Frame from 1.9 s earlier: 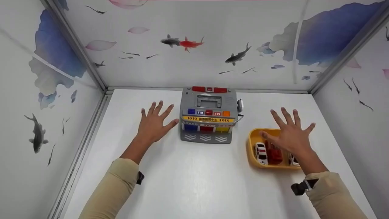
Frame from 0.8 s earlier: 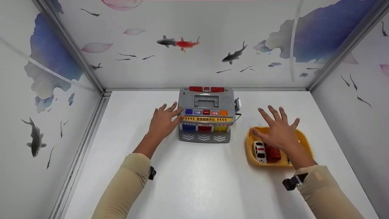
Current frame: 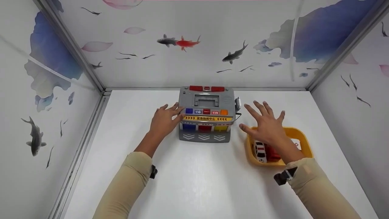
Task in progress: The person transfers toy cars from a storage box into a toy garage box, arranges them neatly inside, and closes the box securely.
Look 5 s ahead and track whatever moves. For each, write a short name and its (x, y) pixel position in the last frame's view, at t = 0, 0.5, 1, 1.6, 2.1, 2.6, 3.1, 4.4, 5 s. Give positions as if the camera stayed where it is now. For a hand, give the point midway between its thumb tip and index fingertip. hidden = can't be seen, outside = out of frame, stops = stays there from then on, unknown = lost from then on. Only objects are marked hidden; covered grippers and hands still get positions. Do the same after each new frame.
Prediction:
white toy ambulance: (296, 145) (296, 145) (296, 145) (296, 145) (296, 145) (296, 145) (296, 145) (296, 145) (278, 152)

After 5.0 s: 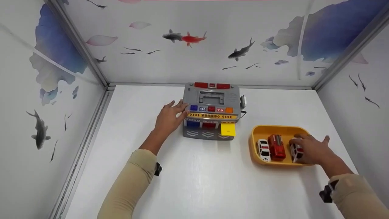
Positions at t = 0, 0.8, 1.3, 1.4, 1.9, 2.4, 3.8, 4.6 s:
white toy ambulance: (297, 151) (297, 152) (293, 145) (291, 143) (272, 142) (258, 142) (237, 153) (230, 153)
right hand: (294, 153) (292, 152) (288, 144) (285, 142) (267, 138) (250, 140) (231, 152) (224, 152)

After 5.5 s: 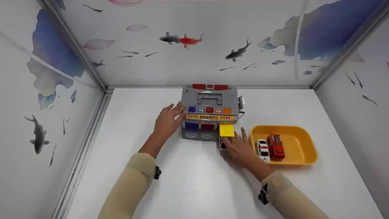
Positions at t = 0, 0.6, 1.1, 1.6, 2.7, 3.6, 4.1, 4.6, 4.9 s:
right hand: (224, 147) (225, 139) (226, 139) (227, 142) (226, 140) (234, 143) (234, 128) (226, 128) (226, 127)

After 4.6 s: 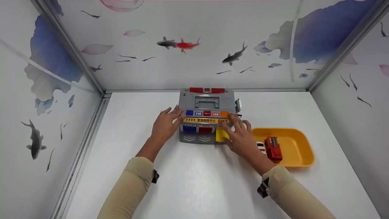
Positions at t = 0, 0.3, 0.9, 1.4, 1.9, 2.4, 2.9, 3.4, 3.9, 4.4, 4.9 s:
right hand: (224, 130) (224, 130) (224, 128) (224, 126) (223, 126) (224, 125) (221, 127) (221, 124) (209, 124) stops

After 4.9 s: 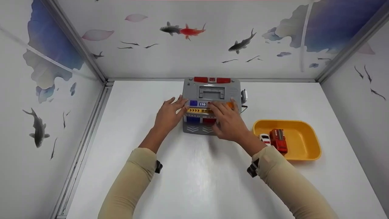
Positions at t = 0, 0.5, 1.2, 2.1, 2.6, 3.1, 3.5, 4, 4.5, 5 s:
red toy fire truck: (278, 141) (278, 141) (278, 141) (278, 141) (278, 141) (278, 141) (278, 141) (279, 138) (275, 133) (266, 133)
right hand: (214, 114) (214, 115) (213, 115) (245, 122) (270, 132) (275, 141) (276, 142) (278, 139) (273, 135) (265, 134)

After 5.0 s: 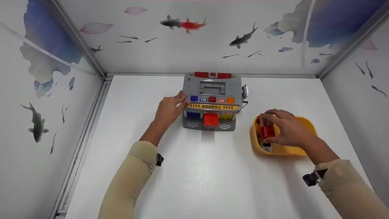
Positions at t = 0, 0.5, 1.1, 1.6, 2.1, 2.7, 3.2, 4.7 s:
red toy fire truck: (266, 128) (255, 130) (251, 131) (241, 132) (230, 137) (220, 141) (213, 140) (208, 132)
right hand: (265, 130) (254, 131) (248, 132) (238, 134) (227, 138) (218, 141) (211, 141) (212, 134)

